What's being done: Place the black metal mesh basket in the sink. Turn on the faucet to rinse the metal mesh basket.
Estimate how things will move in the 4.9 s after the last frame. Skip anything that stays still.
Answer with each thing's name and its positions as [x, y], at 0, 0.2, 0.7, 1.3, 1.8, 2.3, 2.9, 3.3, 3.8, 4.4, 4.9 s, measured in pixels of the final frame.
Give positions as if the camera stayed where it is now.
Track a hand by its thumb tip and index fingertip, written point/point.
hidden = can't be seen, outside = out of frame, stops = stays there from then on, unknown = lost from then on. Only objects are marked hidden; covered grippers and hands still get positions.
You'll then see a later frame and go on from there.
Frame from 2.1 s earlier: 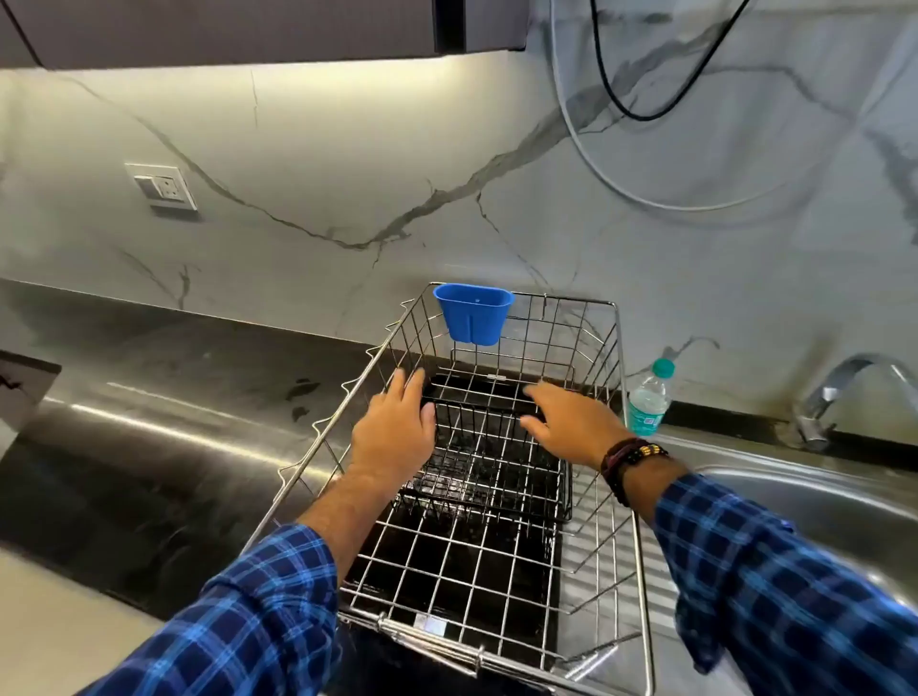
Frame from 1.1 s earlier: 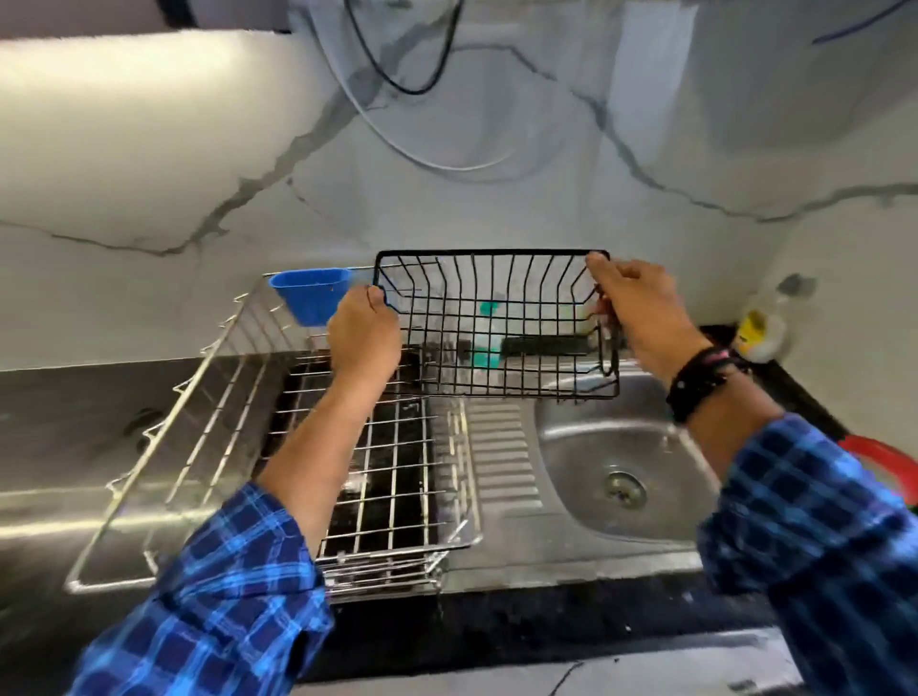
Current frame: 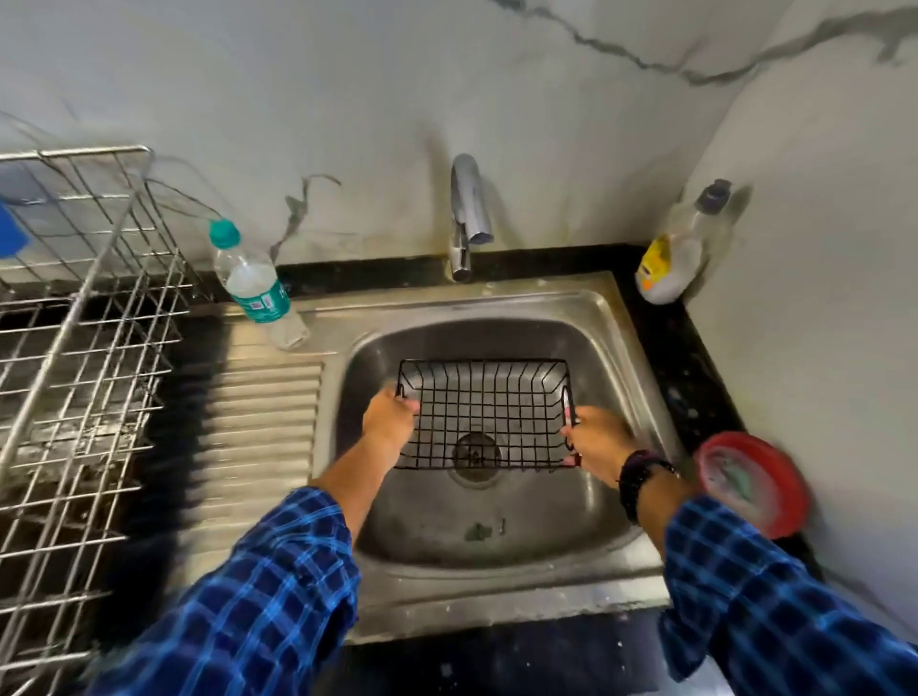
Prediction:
black wire mesh basket: [485, 415] [483, 412] [481, 411] [484, 400] [484, 400] [486, 413] [495, 415] [526, 348] [550, 346] [528, 320] [520, 317]
left hand: [401, 408]/[409, 401] [404, 409]/[411, 404] [408, 404]/[400, 384] [406, 389]/[398, 356] [387, 391]/[379, 361] [424, 411]/[405, 416] [422, 394]/[436, 416] [425, 324]/[440, 331] [446, 327]/[463, 324] [414, 312]/[426, 297] [418, 297]/[429, 291]
right hand: [575, 434]/[567, 411] [571, 423]/[565, 403] [562, 409]/[558, 391] [454, 241]/[462, 248] [431, 277]/[431, 286] [488, 323]/[474, 319] [516, 364]/[514, 377] [454, 377]/[474, 327] [479, 301]/[463, 305] [475, 315]/[468, 328] [451, 367]/[466, 345]

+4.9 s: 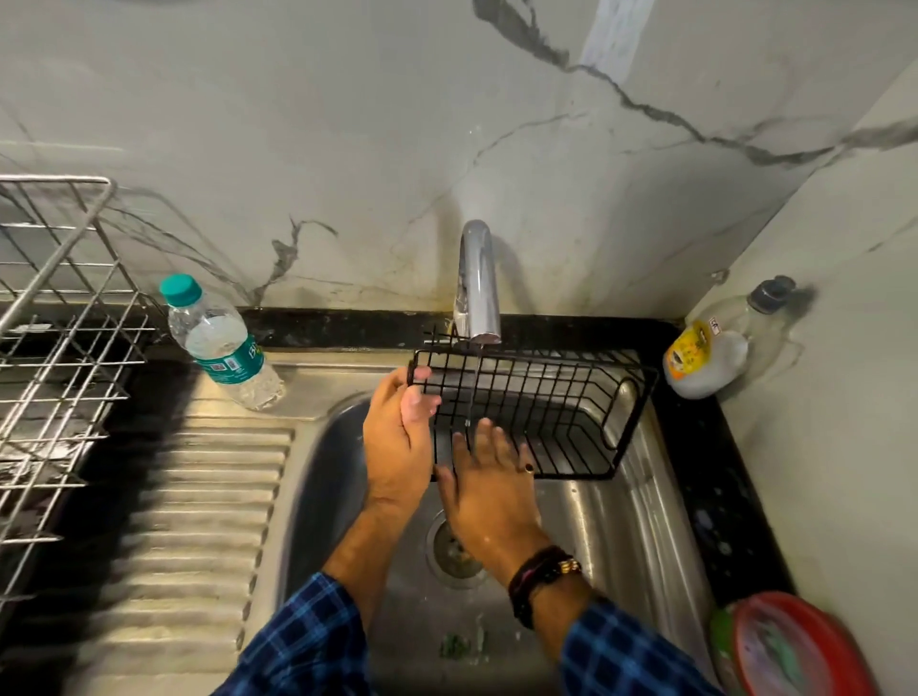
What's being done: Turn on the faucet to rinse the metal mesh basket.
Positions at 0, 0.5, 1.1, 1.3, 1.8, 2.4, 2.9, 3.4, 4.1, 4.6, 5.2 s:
black wire mesh basket: [528, 410] [531, 411] [544, 391] [536, 385] [529, 414] [533, 443] [500, 434] [493, 469] [530, 416] [575, 428] [492, 469]
left hand: [406, 387]/[422, 372] [387, 372]/[417, 359] [417, 372]/[435, 358] [398, 371]/[441, 371] [405, 381]/[455, 401] [403, 410]/[442, 452] [386, 403]/[424, 420] [354, 406]/[382, 411] [470, 400]/[458, 417] [458, 393]/[501, 412] [438, 385]/[447, 419]
right hand: [440, 464]/[462, 430] [497, 469]/[447, 425] [488, 469]/[460, 402] [529, 475]/[492, 415] [545, 416]/[547, 386] [442, 419]/[422, 382] [479, 392]/[515, 385] [498, 423]/[513, 438] [521, 466]/[544, 417] [456, 392]/[447, 350] [462, 395]/[455, 368]

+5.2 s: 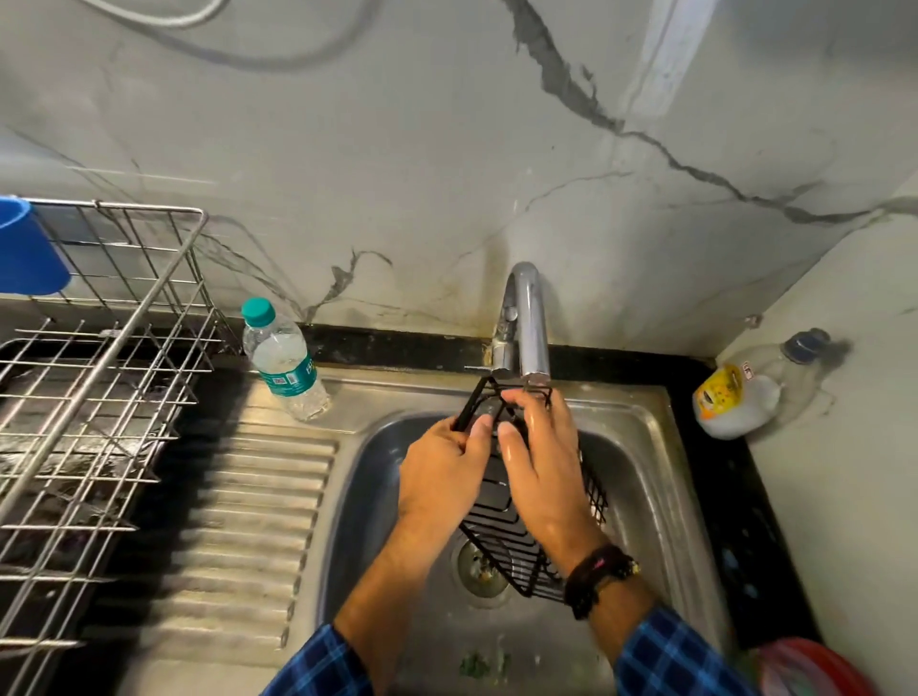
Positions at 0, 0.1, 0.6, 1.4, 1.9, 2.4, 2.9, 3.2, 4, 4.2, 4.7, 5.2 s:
black wire mesh basket: [528, 495] [532, 501] [513, 459] [532, 438] [495, 472] [506, 478] [534, 479] [567, 453] [526, 425] [510, 447] [514, 467] [530, 459]
left hand: [483, 413]/[487, 444] [477, 427]/[487, 447] [427, 424]/[455, 423] [450, 428]/[475, 451] [390, 508]/[437, 529] [430, 445]/[413, 426] [482, 401]/[472, 456] [474, 389]/[479, 435] [418, 446]/[446, 481] [427, 494]/[461, 512] [437, 529]/[438, 537] [444, 428]/[468, 448]
right hand: [507, 425]/[500, 397] [492, 459]/[488, 413] [579, 430]/[599, 405] [516, 428]/[549, 381] [546, 414]/[566, 375] [532, 376]/[525, 391] [494, 382]/[480, 377] [513, 403]/[514, 373] [639, 400]/[609, 413] [615, 404]/[578, 414] [546, 441]/[538, 441] [526, 362]/[530, 362]

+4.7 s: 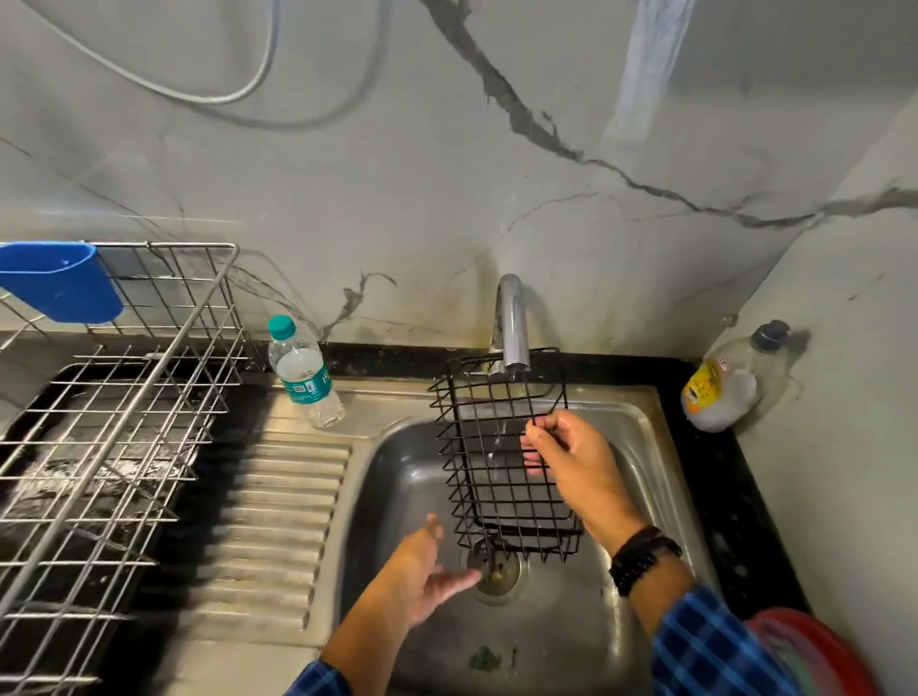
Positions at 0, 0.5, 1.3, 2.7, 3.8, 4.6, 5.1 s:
black wire mesh basket: [506, 453] [521, 447] [499, 432] [548, 437] [492, 444] [551, 444] [549, 428]
left hand: [442, 518]/[445, 529] [444, 422]/[465, 439] [421, 433]/[445, 441] [493, 493]/[468, 461] [436, 499]/[402, 464] [491, 503]/[468, 468] [501, 505]/[498, 481]
right hand: [534, 429]/[527, 430] [513, 359]/[518, 361] [579, 389]/[588, 402] [629, 476]/[587, 454] [471, 475]/[504, 457] [577, 410]/[606, 388] [487, 473]/[503, 505]

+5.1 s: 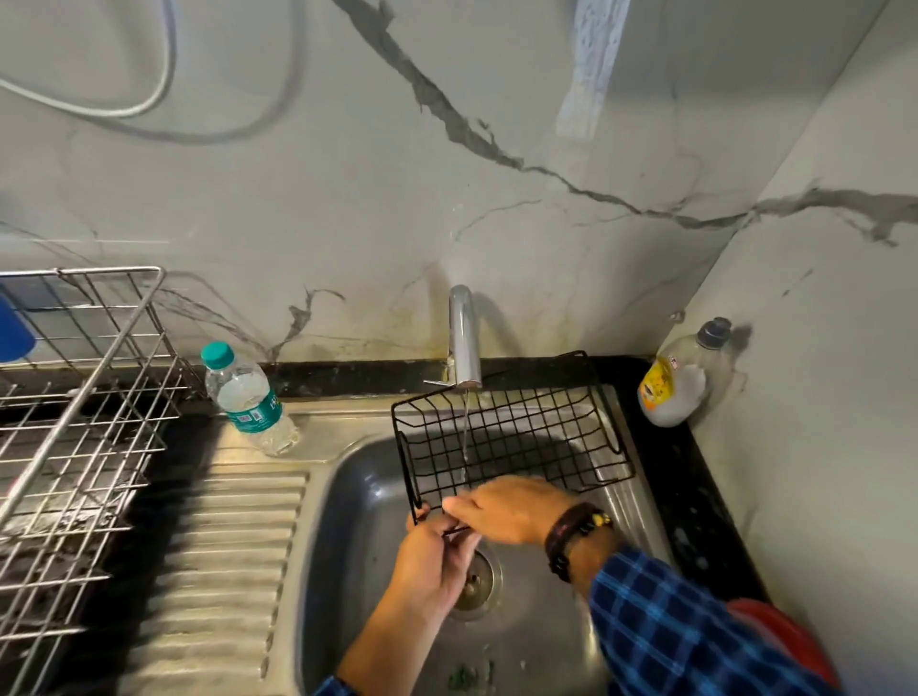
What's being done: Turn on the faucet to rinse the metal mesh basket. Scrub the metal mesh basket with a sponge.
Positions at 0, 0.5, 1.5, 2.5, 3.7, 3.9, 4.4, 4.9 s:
black wire mesh basket: [509, 439] [475, 503] [507, 585] [483, 575] [464, 570] [490, 566] [503, 524] [528, 545]
small green sponge: [754, 656] [754, 656] hidden [747, 648] [477, 623] [499, 602] [545, 556] [465, 492]
left hand: [466, 523]/[462, 497] [414, 576]/[399, 554] [402, 537]/[416, 588] [343, 555]/[380, 581] [335, 551]/[369, 604] [360, 546]/[394, 574] [378, 513]/[416, 536] [407, 515]/[438, 562]
right hand: [448, 493]/[467, 523] [563, 566]/[527, 546] [688, 638]/[674, 622] [743, 652]/[742, 663] [476, 594]/[474, 601] [538, 577]/[539, 564] [559, 541]/[559, 530] [467, 483]/[461, 470]

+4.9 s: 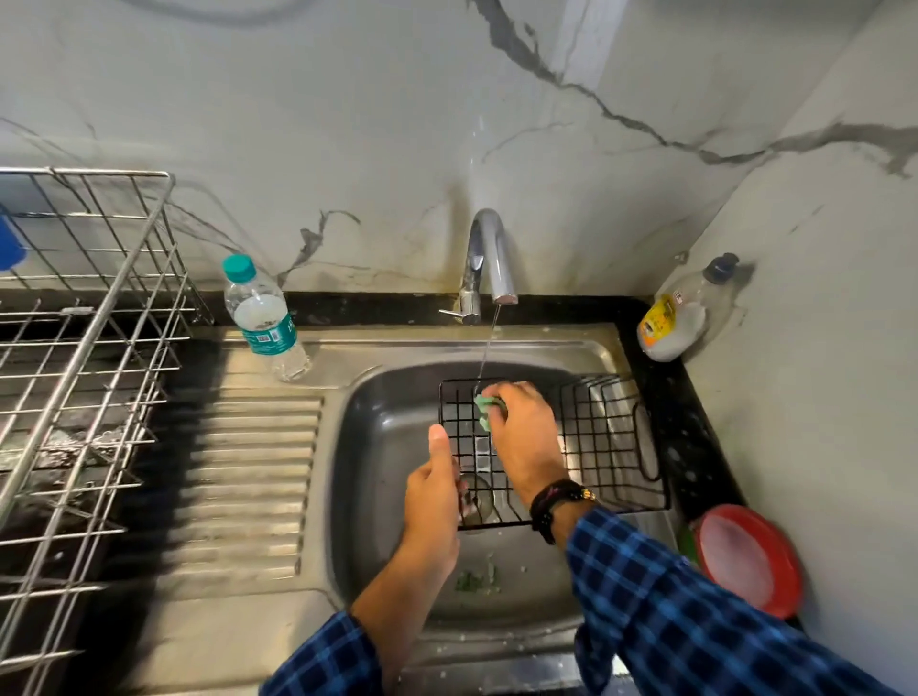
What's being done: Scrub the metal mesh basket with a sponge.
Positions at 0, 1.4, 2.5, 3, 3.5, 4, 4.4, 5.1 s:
black wire mesh basket: [552, 451] [553, 416] [515, 419] [518, 421] [523, 416] [513, 407] [500, 408] [531, 411]
small green sponge: [488, 409] hidden [559, 452] [548, 394] [492, 453] [512, 452] [542, 447] hidden
left hand: [439, 425]/[467, 468] [433, 410]/[473, 450] [407, 401]/[428, 445] [412, 400]/[428, 440] [414, 395]/[440, 437] [406, 391]/[428, 431] [392, 397]/[422, 430] [426, 395]/[447, 427]
right hand: [489, 401]/[483, 391] [486, 391]/[484, 388] [570, 433]/[567, 429] [566, 389]/[558, 384] [498, 445]/[496, 447] [511, 434]/[506, 438] [548, 430]/[547, 434] [512, 444]/[513, 447]

